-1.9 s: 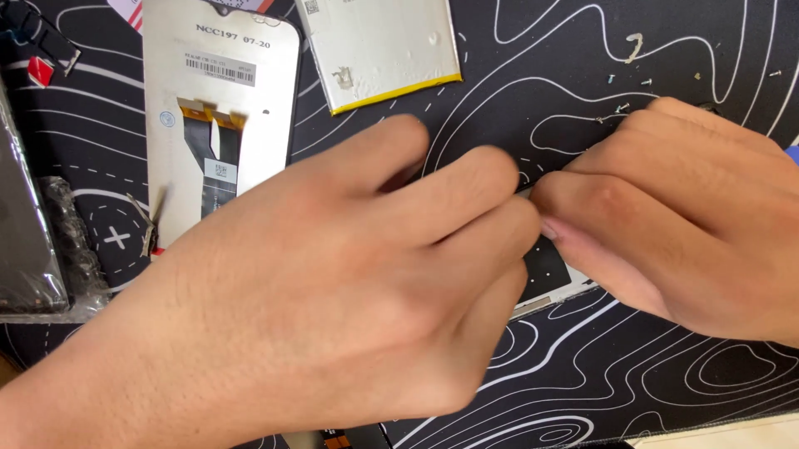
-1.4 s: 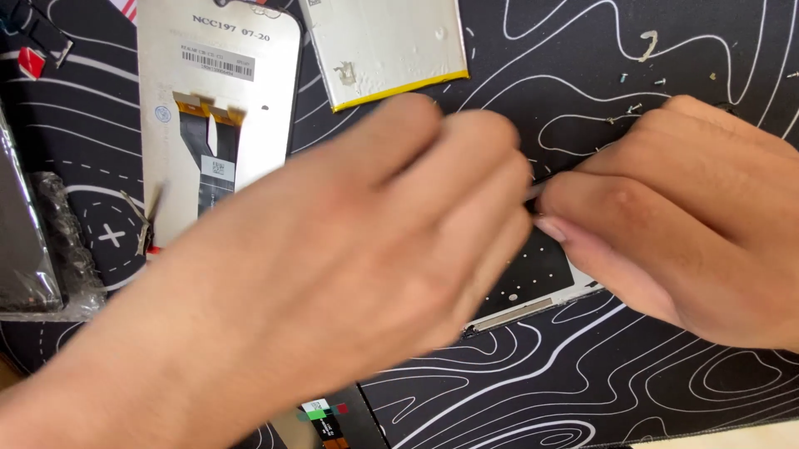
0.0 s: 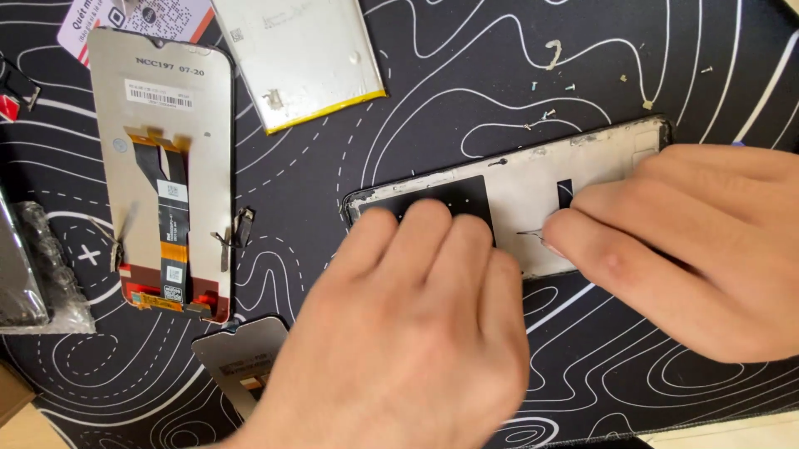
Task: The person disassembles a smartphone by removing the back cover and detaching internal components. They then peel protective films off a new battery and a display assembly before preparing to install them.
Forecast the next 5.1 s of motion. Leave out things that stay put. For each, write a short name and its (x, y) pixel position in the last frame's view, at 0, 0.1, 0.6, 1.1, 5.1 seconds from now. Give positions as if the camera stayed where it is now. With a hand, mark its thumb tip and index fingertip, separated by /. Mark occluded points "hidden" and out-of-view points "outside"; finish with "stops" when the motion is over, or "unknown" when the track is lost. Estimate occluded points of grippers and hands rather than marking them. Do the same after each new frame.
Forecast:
phone mid-frame chassis: (512, 206) (510, 207) (514, 208) (517, 206) (491, 231)
left hand: (481, 257)/(464, 327) (464, 267)/(461, 308) (519, 288)/(486, 310) (530, 303)/(510, 311) (521, 273)/(513, 285)

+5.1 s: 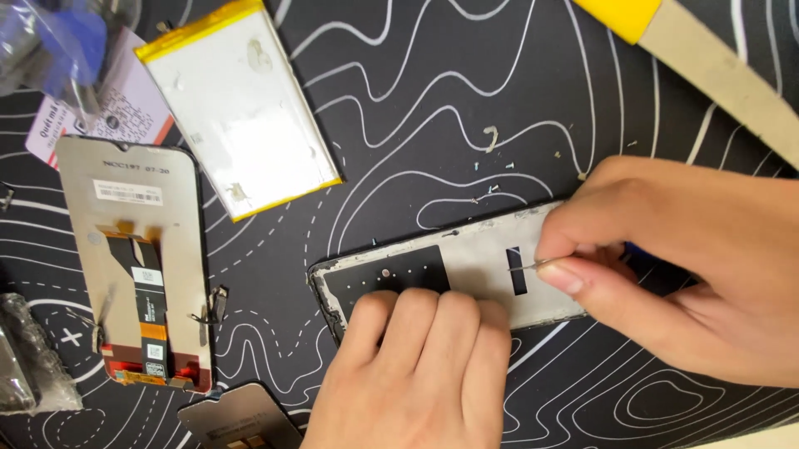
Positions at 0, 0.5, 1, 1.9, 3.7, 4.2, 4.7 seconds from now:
phone mid-frame chassis: (459, 271) (443, 284) (441, 285) (509, 327) (476, 320) (489, 381) (506, 386)
metal SIM ejector pin: hidden (509, 265) (508, 259) hidden hidden (479, 369) (509, 374)
left hand: (487, 312)/(484, 318) (479, 342)/(453, 358) (453, 382)/(459, 379) (492, 373)/(460, 291) (453, 351)/(424, 370) (468, 400)/(441, 378) (499, 395)/(481, 389)

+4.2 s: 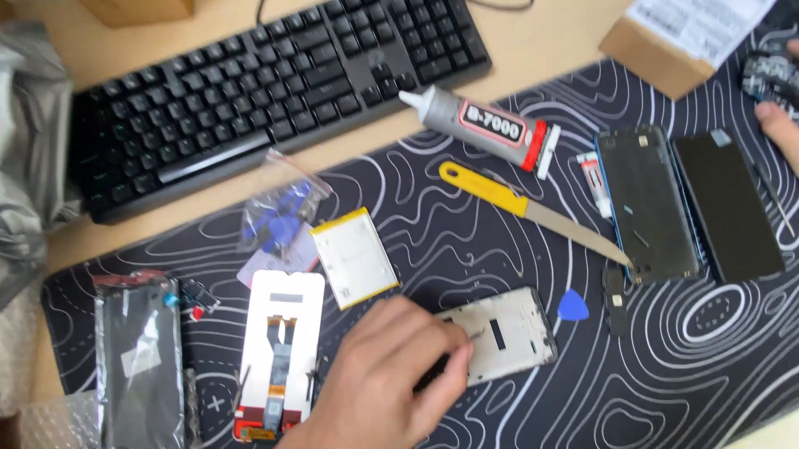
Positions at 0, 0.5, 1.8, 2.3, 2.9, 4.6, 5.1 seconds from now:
phone mid-frame chassis: (481, 340) (490, 348) (455, 335) (456, 337) (453, 340) (458, 335) (456, 331)
metal SIM ejector pin: (476, 335) (490, 339) (535, 364) (534, 364) (531, 360) hidden hidden
left hand: (473, 346)/(461, 348) (487, 351)/(480, 357) (511, 344)/(512, 372) (507, 349)/(511, 366) (500, 366)/(509, 363) (516, 344)/(520, 361) (513, 337)/(519, 361)

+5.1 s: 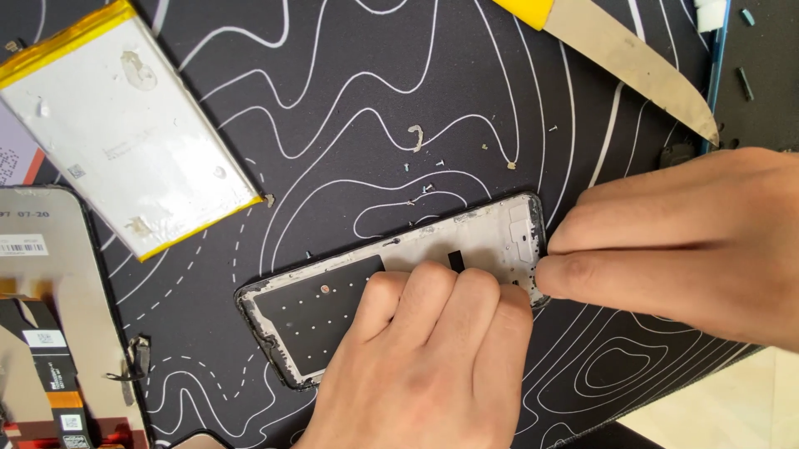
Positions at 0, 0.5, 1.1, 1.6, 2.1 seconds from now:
phone mid-frame chassis: (395, 277) (400, 280) (419, 331) (394, 284) (405, 267)
left hand: (492, 292)/(497, 322) (490, 309)/(503, 321) (571, 365)/(557, 359) (514, 298)/(501, 307) (551, 306)/(518, 296)

